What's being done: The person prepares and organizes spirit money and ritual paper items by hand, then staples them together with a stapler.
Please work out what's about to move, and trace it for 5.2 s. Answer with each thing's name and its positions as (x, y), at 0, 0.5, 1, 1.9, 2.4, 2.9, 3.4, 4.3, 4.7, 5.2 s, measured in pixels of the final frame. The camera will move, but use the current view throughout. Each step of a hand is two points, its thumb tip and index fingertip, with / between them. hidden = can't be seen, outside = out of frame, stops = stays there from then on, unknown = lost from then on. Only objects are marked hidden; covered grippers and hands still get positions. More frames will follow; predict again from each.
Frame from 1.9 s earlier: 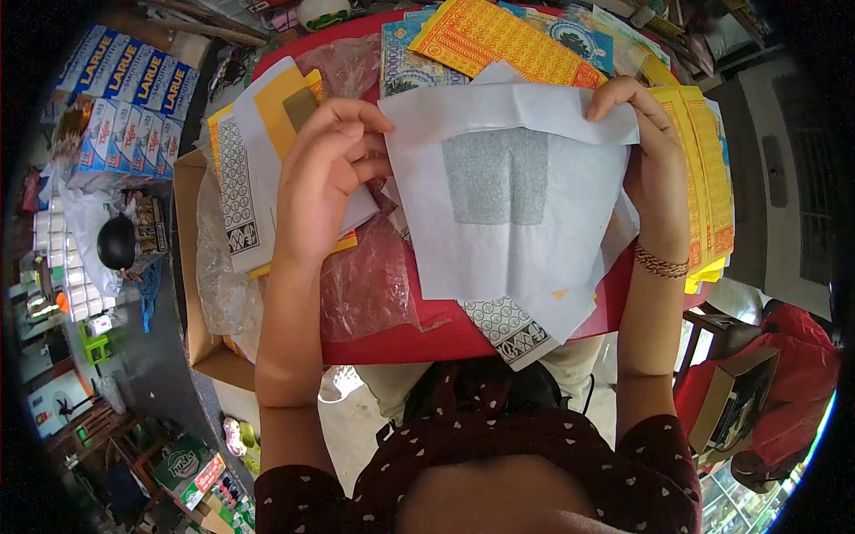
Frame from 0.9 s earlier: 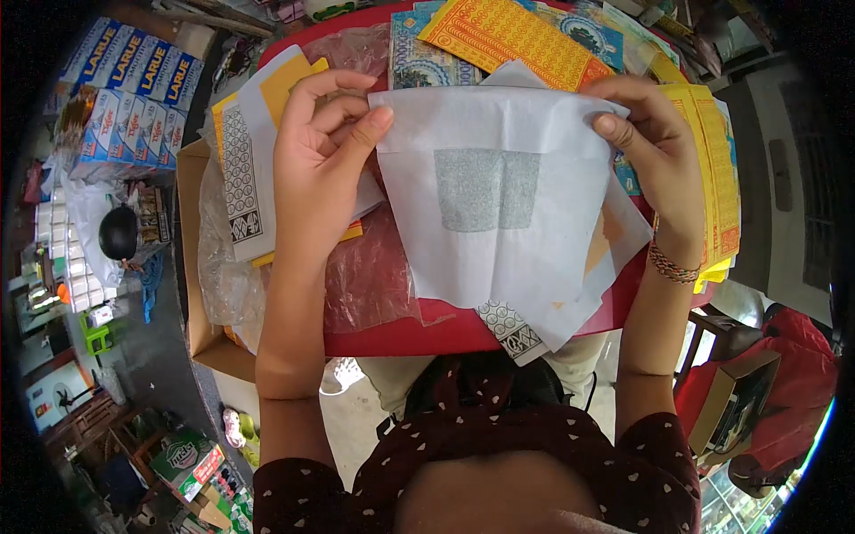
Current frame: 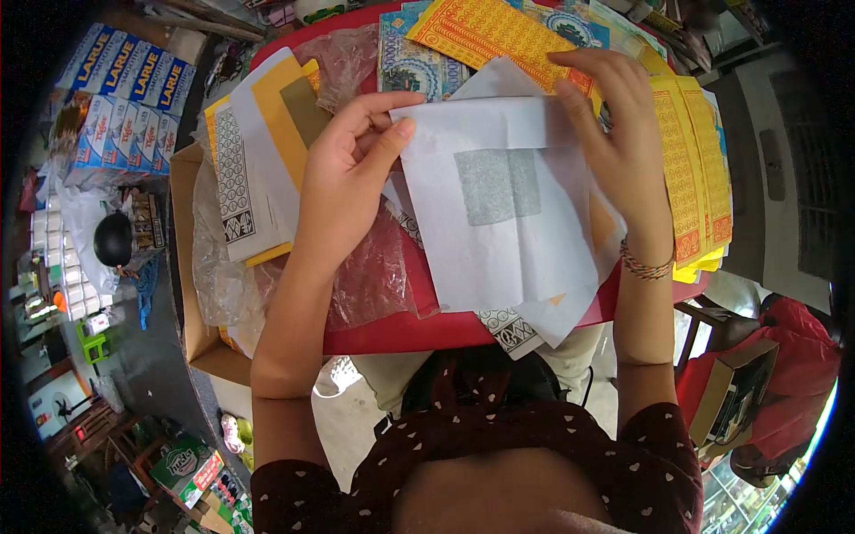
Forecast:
white joss paper with silver square: (501, 198) (517, 218) (492, 199) (464, 214) (483, 192) (431, 124) (459, 173) (491, 244) (492, 253) (505, 266)
left hand: (412, 123)/(418, 99) (442, 137)/(441, 106) (399, 120)/(393, 86) (422, 135)/(407, 126) (393, 106)/(395, 97) (279, 79)/(297, 70) (292, 85)/(325, 72) (480, 348)/(496, 291) (431, 346)/(474, 309) (470, 252)/(496, 215)
right hand: (567, 87)/(563, 63) (493, 131)/(502, 117) (557, 99)/(558, 101) (541, 125)/(545, 118) (588, 100)/(589, 94) (645, 74)/(635, 63) (550, 131)/(530, 42) (573, 303)/(541, 282) (590, 308)/(548, 299) (589, 309)/(555, 296)

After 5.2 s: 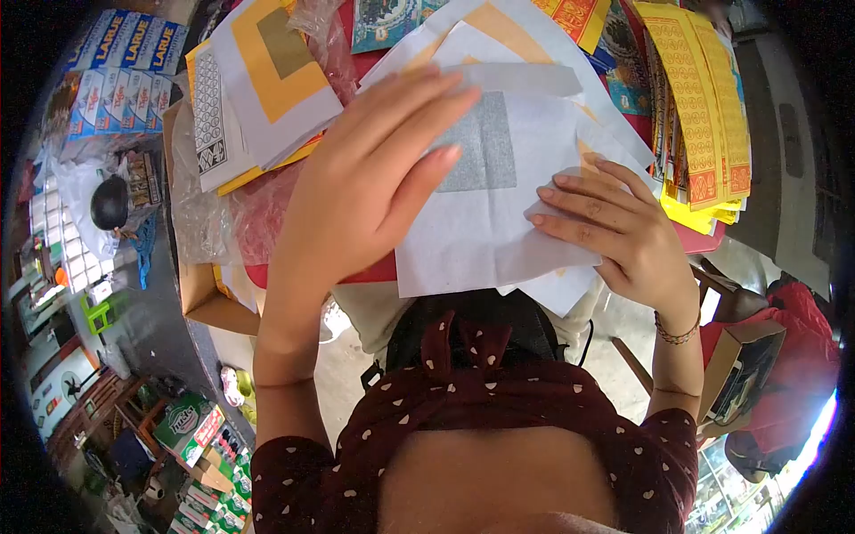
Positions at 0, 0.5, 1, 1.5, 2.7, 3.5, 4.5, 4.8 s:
white joss paper with silver square: (488, 174) (499, 182) (496, 174) (493, 175) (470, 167) (477, 170) (475, 142) (478, 138)
left hand: (440, 149)/(472, 108) (477, 141)/(488, 107) (451, 121)/(455, 103) (412, 163)/(420, 109) (425, 261)/(449, 201) (406, 251)/(425, 225) (398, 193)/(383, 190) (384, 187)/(376, 202)
right hand: (590, 239)/(549, 218) (531, 150)/(509, 95) (570, 106)/(543, 70) (583, 120)/(562, 72) (560, 274)/(524, 224) (581, 220)/(583, 201) (581, 160)/(590, 154) (582, 159)/(590, 149)

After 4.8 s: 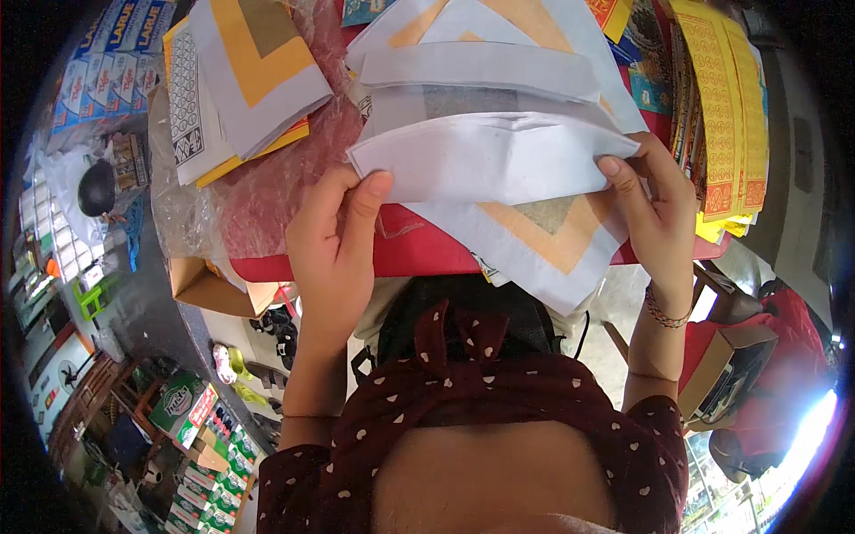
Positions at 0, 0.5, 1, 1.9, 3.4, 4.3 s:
left hand: (378, 181)/(369, 195) (378, 158)/(381, 172) (379, 134)/(363, 142) (379, 125)/(361, 102) (343, 240)/(392, 183) (497, 217)/(518, 173)
right hand: (600, 160)/(609, 149) (588, 152)/(601, 114) (579, 139)/(598, 102) (580, 184)/(552, 139) (610, 223)/(573, 186) (648, 221)/(617, 178)

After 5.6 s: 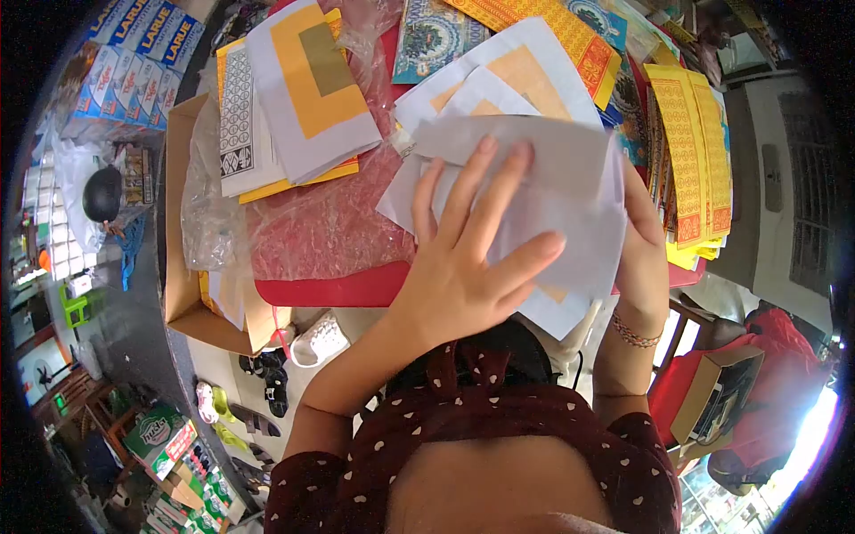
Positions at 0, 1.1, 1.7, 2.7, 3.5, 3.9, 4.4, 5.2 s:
white joss paper with silver square: (534, 200) (308, 176) (322, 173) stops
joss paper with orange-bordered gold square: (501, 100) (527, 177) (563, 168) (582, 104) (549, 194) (535, 194) (535, 206) (548, 224)
left hand: (528, 261)/(582, 226) (257, 143)/(210, 114) (400, 196)/(368, 149) (507, 139)/(458, 67) (448, 125)/(428, 124) (455, 134)/(444, 116) (435, 153)/(431, 128) (465, 151)/(462, 117)
right hand: (592, 203)/(581, 151) (566, 161)/(620, 93) (629, 156)/(635, 132) (659, 183)/(672, 135) (652, 178)/(633, 148) (628, 167)/(608, 146) (638, 184)/(628, 160) (626, 175)/(610, 160)

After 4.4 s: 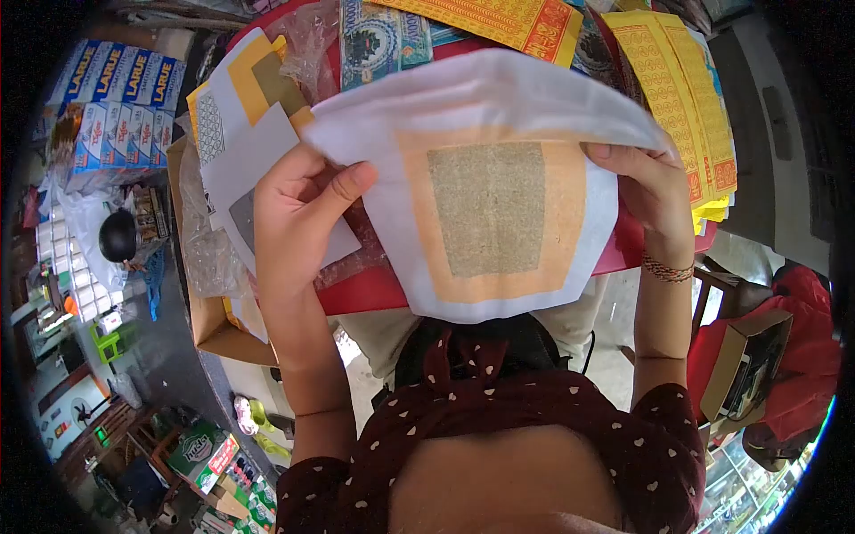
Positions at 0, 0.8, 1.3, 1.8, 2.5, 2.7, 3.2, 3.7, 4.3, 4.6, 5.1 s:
joss paper with orange-bordered gold square: (486, 194) (513, 209) (499, 202) (500, 212) (502, 232) stops
left hand: (368, 162)/(363, 137) (407, 151)/(398, 117) (394, 135)/(392, 117) (399, 175)/(407, 155) (408, 219)/(415, 209) (402, 212)/(401, 208) (405, 223)/(407, 210) (418, 247)/(437, 200) (470, 219)/(483, 176) (476, 208)/(487, 167) (440, 221)/(429, 179)
right hand: (604, 149)/(587, 123) (596, 140)/(574, 127) (570, 124)/(561, 91) (578, 135)/(567, 117) (586, 184)/(572, 170) (589, 189)/(576, 173) (585, 193)/(577, 177) (558, 229)/(555, 187) (521, 214)/(515, 165) (517, 203)/(509, 165) (579, 193)/(559, 153)

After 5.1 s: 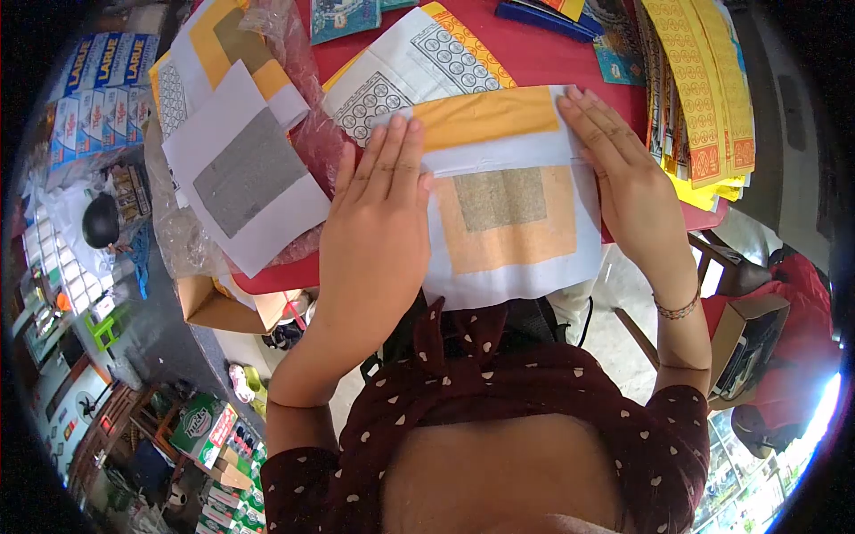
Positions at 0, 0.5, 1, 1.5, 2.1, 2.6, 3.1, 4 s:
joss paper with orange-bordered gold square: (500, 195) (505, 203) (506, 203) (490, 190) (494, 166) (493, 157) (492, 152) (489, 149)
left hand: (428, 180)/(415, 133) (483, 144)/(467, 99) (456, 207)/(448, 131) (459, 286)/(506, 240) (428, 228)/(422, 206) (413, 199)/(408, 199) (410, 178)/(403, 172) (445, 242)/(486, 196)
right hand: (589, 154)/(568, 107) (514, 145)/(494, 99) (585, 183)/(579, 108) (601, 261)/(559, 223) (592, 203)/(595, 186) (590, 182)/(606, 185) (585, 170)/(598, 174) (565, 226)/(524, 200)

